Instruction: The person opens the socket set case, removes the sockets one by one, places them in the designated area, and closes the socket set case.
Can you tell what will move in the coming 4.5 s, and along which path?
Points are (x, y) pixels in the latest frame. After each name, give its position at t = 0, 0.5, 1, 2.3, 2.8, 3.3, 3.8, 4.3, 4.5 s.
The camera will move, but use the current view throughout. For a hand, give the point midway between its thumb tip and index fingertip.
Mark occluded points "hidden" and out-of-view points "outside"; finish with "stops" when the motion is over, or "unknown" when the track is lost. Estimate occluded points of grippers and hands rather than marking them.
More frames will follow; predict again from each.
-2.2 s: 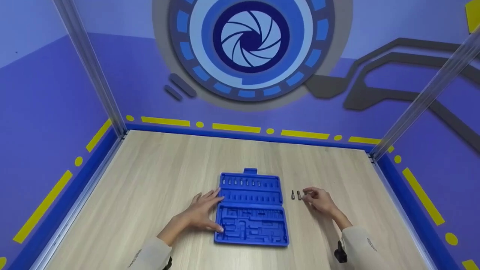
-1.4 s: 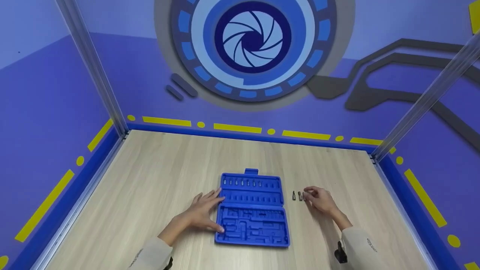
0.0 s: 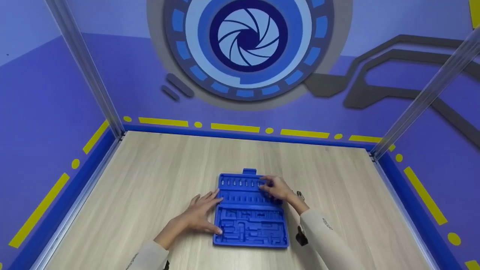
small metal bit socket: (258, 184) (259, 184) (259, 183) (263, 186) (273, 186) (290, 188) (307, 192) (310, 198) (308, 197)
right hand: (263, 185) (261, 186) (261, 185) (265, 185) (274, 187) (292, 191) (309, 194) stops

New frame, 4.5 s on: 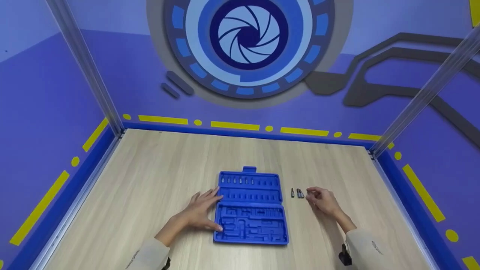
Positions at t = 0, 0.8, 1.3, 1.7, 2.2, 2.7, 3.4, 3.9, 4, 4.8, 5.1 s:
right hand: (309, 195) (308, 190) (289, 188) (273, 187) (259, 183) (253, 181) (254, 182) (255, 183) (255, 183) (256, 182) (260, 180)

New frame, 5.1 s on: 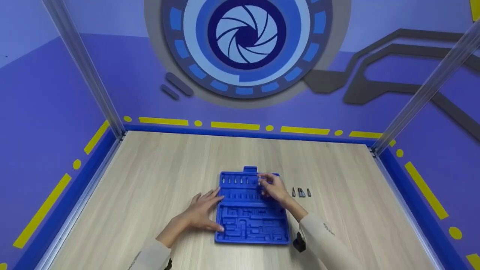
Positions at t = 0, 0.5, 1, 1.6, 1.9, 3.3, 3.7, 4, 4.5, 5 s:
small metal bit socket: (260, 180) (271, 182) (290, 184) (318, 190) (316, 193) hidden hidden (312, 194) stops
right hand: (261, 180) (273, 183) (292, 186) (319, 191) (317, 195) (298, 181) (273, 181) (263, 182) (251, 184) (249, 183)

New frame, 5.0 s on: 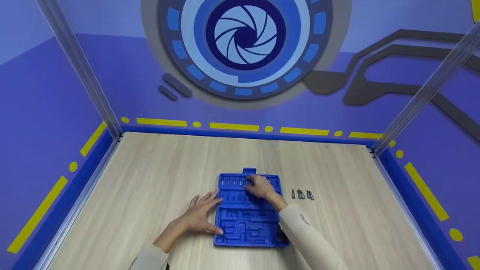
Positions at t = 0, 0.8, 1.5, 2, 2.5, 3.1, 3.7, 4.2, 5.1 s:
small metal bit socket: (246, 182) (245, 182) (247, 182) (254, 185) (273, 186) (295, 189) (310, 187) (319, 190) (317, 195)
right hand: (248, 185) (248, 185) (251, 183) (258, 184) (275, 186) (297, 190) (312, 189) (319, 191) (318, 195)

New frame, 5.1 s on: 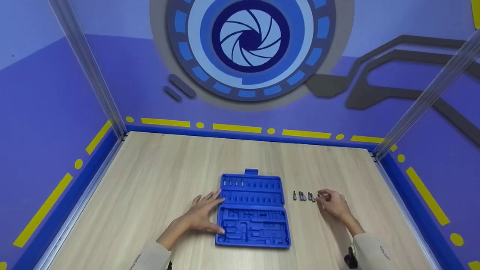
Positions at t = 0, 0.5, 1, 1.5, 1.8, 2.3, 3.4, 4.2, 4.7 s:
right hand: (319, 198) (320, 197) (323, 193) (300, 183) (283, 186) (259, 187) (245, 185) stops

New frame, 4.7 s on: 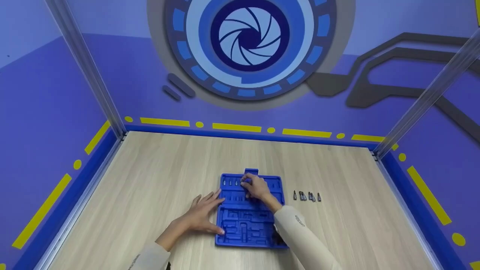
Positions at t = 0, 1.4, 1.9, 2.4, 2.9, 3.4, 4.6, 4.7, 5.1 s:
small metal bit socket: (242, 182) (266, 189) (290, 190) (313, 190) (324, 191) (325, 197) hidden hidden hidden
right hand: (245, 184) (268, 188) (291, 188) (314, 190) (326, 193) (326, 200) (320, 191) (316, 190) (298, 187)

